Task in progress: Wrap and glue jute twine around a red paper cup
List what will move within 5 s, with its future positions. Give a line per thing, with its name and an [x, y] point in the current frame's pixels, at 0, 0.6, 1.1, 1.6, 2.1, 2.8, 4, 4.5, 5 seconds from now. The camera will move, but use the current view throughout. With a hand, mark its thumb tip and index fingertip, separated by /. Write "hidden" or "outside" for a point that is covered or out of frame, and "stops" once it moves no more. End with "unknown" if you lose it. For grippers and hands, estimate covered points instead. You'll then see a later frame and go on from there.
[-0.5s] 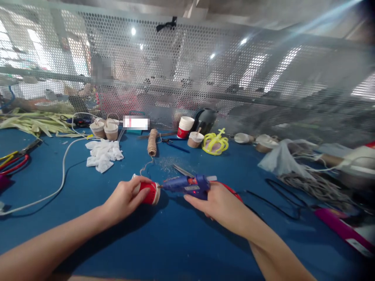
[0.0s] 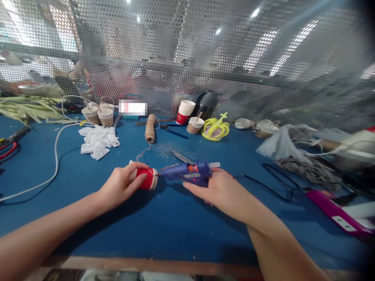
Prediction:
blue hot glue gun: [190, 173] [190, 173] [186, 166] [186, 167] [185, 167] [189, 172] [186, 167] [183, 163] [191, 140]
right hand: [185, 181]/[182, 182] [185, 181]/[189, 190] [182, 175]/[194, 188] [182, 176]/[194, 188] [180, 176]/[185, 183] [184, 181]/[185, 184] [182, 177]/[195, 189] [177, 174]/[190, 183] [189, 141]/[194, 150]

